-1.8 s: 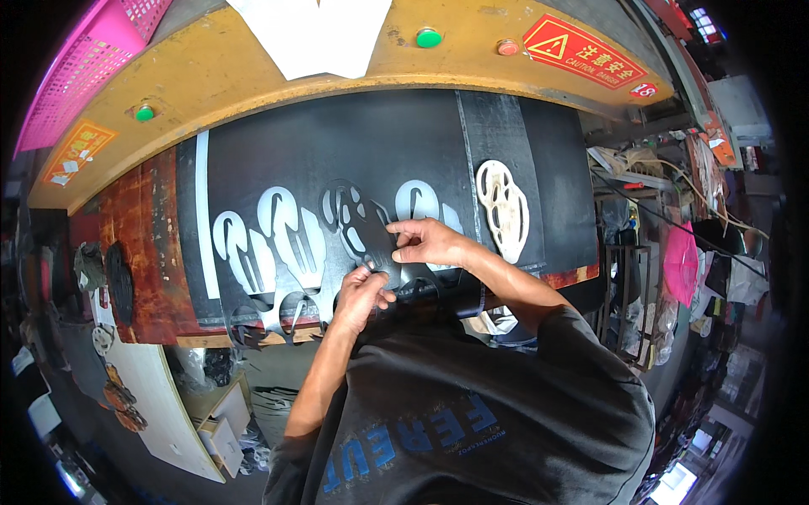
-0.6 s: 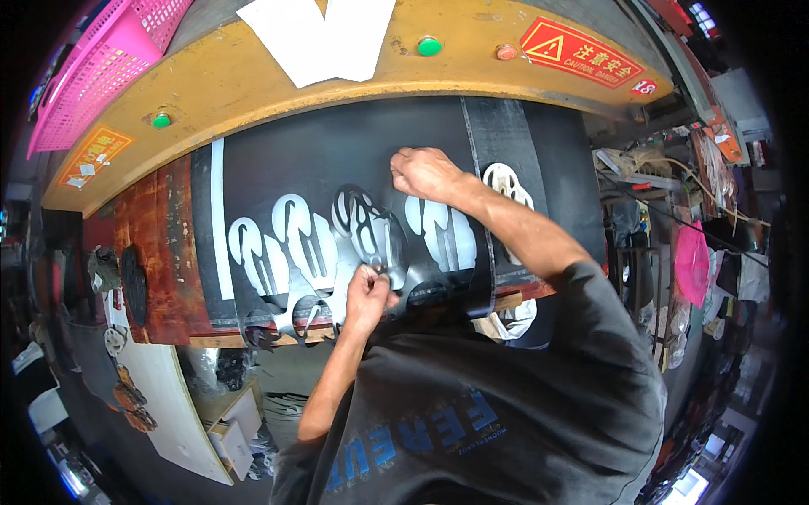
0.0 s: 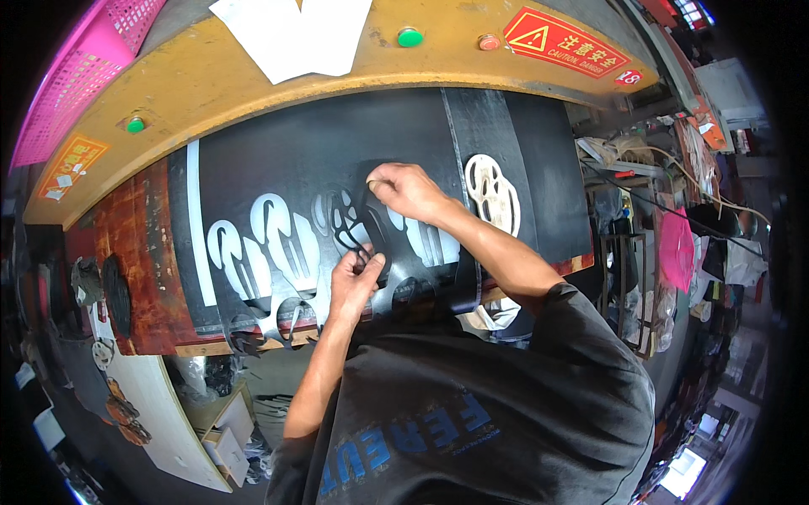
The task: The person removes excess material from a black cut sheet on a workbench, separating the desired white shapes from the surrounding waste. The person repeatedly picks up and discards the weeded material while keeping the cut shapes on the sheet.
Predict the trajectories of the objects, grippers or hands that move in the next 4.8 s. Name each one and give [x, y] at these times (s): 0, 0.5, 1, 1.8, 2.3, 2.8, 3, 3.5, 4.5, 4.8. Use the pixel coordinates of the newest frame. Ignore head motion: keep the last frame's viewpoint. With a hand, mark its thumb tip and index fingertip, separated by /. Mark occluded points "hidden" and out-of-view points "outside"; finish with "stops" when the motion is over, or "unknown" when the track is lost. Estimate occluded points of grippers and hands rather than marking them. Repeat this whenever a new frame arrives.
left hand: [379, 257]/[374, 252] [377, 259]/[375, 257] [367, 253]/[374, 265] [367, 252]/[370, 261] [366, 243]/[362, 244] [366, 245]/[364, 241] [364, 243]/[360, 243] [367, 240]/[361, 241] [363, 229]/[365, 235] [366, 254]/[371, 258]
right hand: [373, 185]/[372, 183] [379, 230]/[387, 232] [375, 294]/[383, 294] [371, 307]/[377, 305] [388, 223]/[386, 232] [379, 240]/[386, 237] [390, 295]/[389, 286] [380, 221]/[381, 212] [397, 318]/[400, 310] [388, 263]/[382, 234]

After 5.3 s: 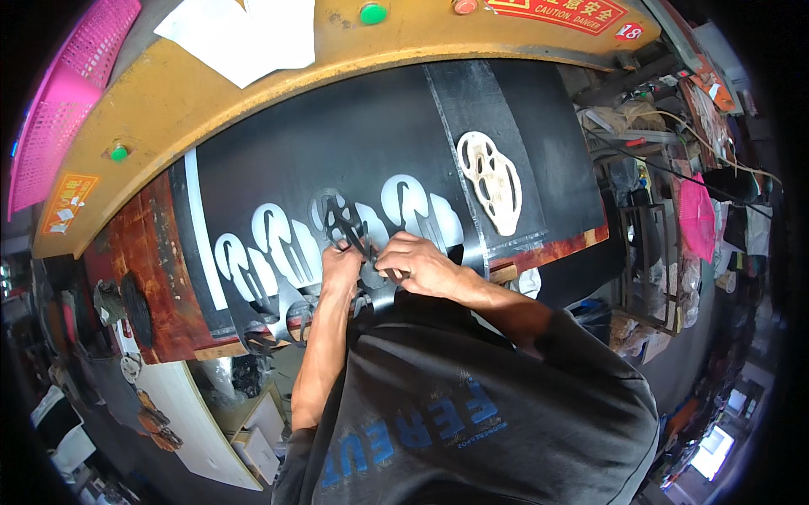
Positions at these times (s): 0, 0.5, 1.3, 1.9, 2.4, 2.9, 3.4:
left hand: [365, 240]/[368, 241] [357, 231]/[358, 238] [367, 261]/[369, 251] [377, 258]/[383, 260] [370, 249]/[376, 258] stops
right hand: [392, 274]/[379, 265] [416, 301]/[395, 297] [392, 254]/[383, 255] [379, 251]/[381, 251] [382, 249]/[382, 243] [386, 253]/[389, 249] [384, 244]/[382, 232]

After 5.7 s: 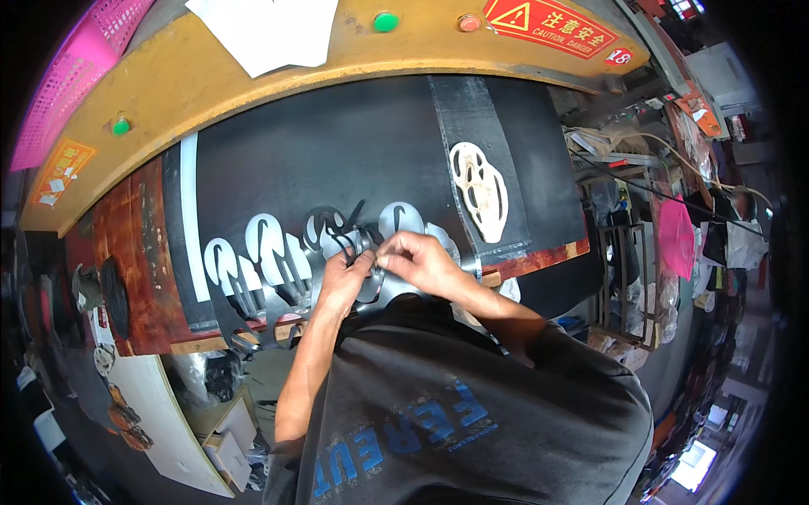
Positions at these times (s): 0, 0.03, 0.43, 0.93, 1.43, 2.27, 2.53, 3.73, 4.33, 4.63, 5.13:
black openwork cut piece: [336, 237] [338, 237] [337, 234] [339, 235] [346, 245] [335, 240] [305, 236] [252, 321] [207, 325] [102, 319] [104, 290]
left hand: [377, 252]/[378, 252] [378, 250]/[378, 251] [383, 254]/[382, 255] [372, 244]/[374, 256] [376, 287]/[377, 273] [364, 251]/[354, 263] [304, 233]/[295, 243] [233, 345]/[247, 344] [223, 344]/[233, 336] [111, 311]/[126, 298] [115, 304]/[120, 301]
right hand: [380, 261]/[384, 256] [381, 268]/[384, 261] [393, 319]/[385, 310] [409, 334]/[402, 329] [426, 264]/[429, 249] [386, 293]/[392, 289] [397, 301]/[404, 294] [362, 226]/[370, 225] [290, 264]/[300, 251] [233, 271]/[240, 275] [249, 282]/[255, 285]

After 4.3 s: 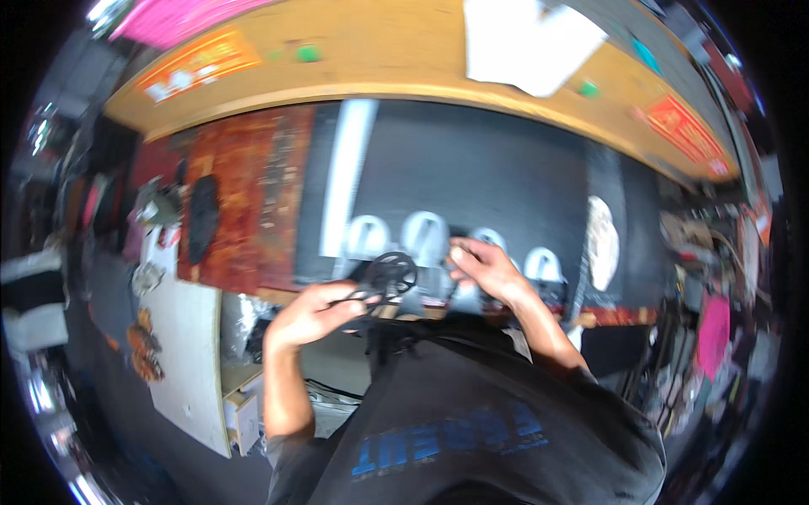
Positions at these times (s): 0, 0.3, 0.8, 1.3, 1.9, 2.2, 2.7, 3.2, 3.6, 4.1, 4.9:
black openwork cut piece: [382, 280] [235, 227] [199, 207] [204, 210] stops
white cutting die: [603, 241] [603, 241] [603, 241] [603, 241] [603, 241] [603, 241] [603, 241] [592, 238] [595, 238] [593, 239] [405, 203]
left hand: [362, 306]/[371, 302] [225, 226]/[246, 220] [196, 225]/[203, 226] [207, 232]/[192, 228] [217, 233]/[196, 214] [298, 268]/[288, 254] [332, 286]/[322, 295] [322, 302]/[314, 303] [335, 270]/[333, 285] [316, 276]/[316, 287] [362, 255]/[370, 268]
right hand: [451, 252]/[449, 244] [378, 239]/[376, 246] [378, 256]/[378, 261] [386, 250]/[385, 257] [361, 258]/[361, 255] [534, 284]/[534, 278] [567, 314]/[565, 305] [581, 232]/[603, 215] [580, 254]/[599, 221] [583, 247]/[601, 215] [397, 208]/[426, 171]

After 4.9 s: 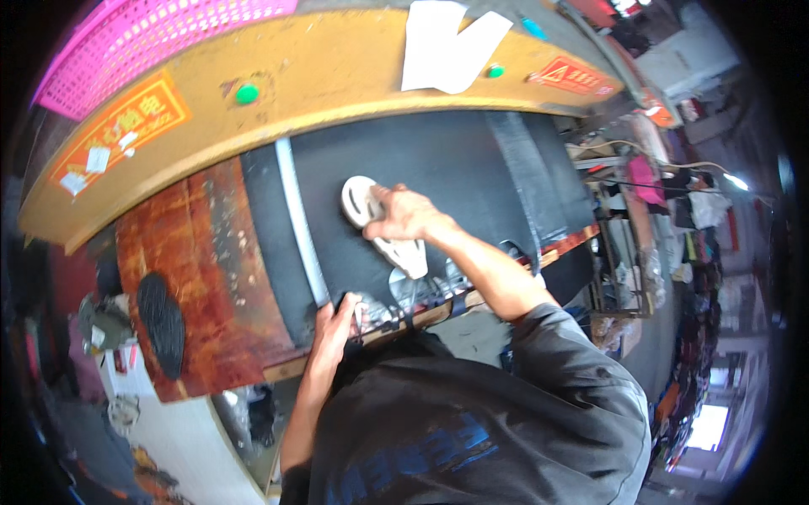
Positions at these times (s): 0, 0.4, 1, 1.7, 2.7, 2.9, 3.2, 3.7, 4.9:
large black sheet with cutouts: [417, 202] [402, 201] [410, 202] [399, 209] [396, 205] [396, 206] [391, 204] [385, 201] hidden
white cutting die: [384, 226] [503, 203] [540, 202] stops
left hand: [351, 293]/[359, 302] [329, 244]/[331, 251] [289, 206]/[295, 218] [295, 281]/[300, 296] [304, 285]/[288, 301] [299, 286]/[286, 305] [290, 287]/[283, 309] [279, 285]/[269, 305] [547, 191]/[552, 177]
right hand: [372, 234]/[379, 190] [488, 203]/[504, 184] [532, 203]/[540, 190] [508, 204]/[517, 200] [469, 306]/[466, 307] [503, 209]/[503, 204] [534, 215]/[536, 211] [552, 261]/[552, 258] [617, 130]/[615, 130]

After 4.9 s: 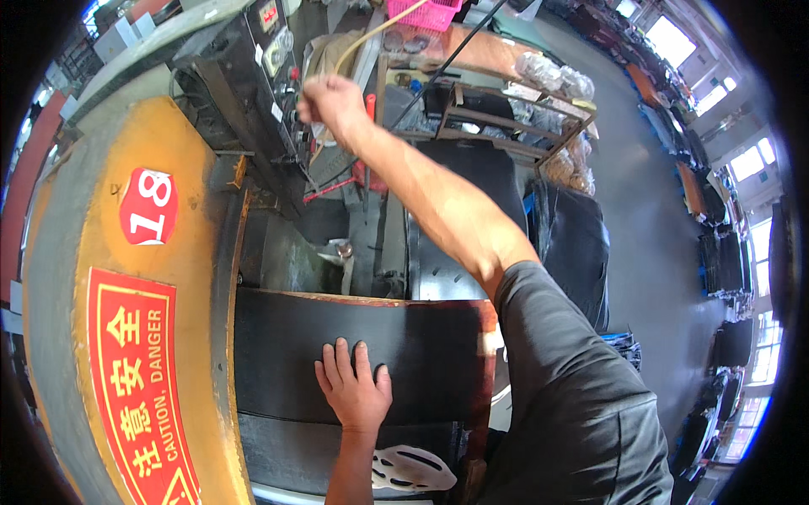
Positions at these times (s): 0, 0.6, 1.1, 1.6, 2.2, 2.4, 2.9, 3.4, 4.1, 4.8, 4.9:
white cutting die: [411, 470] [411, 470] [411, 470] [411, 470] [411, 470] [411, 470] [411, 470] [411, 470] [411, 470] [347, 462] [339, 456]
right hand: [304, 84]/[302, 90] [277, 45]/[275, 52] [277, 45]/[275, 51] [276, 45]/[273, 50] [276, 44]/[271, 49] [274, 48]/[276, 47] [272, 49]/[275, 48] [271, 50]/[273, 47] [273, 49]/[274, 47] [375, 468]/[349, 436] [363, 467]/[329, 440]

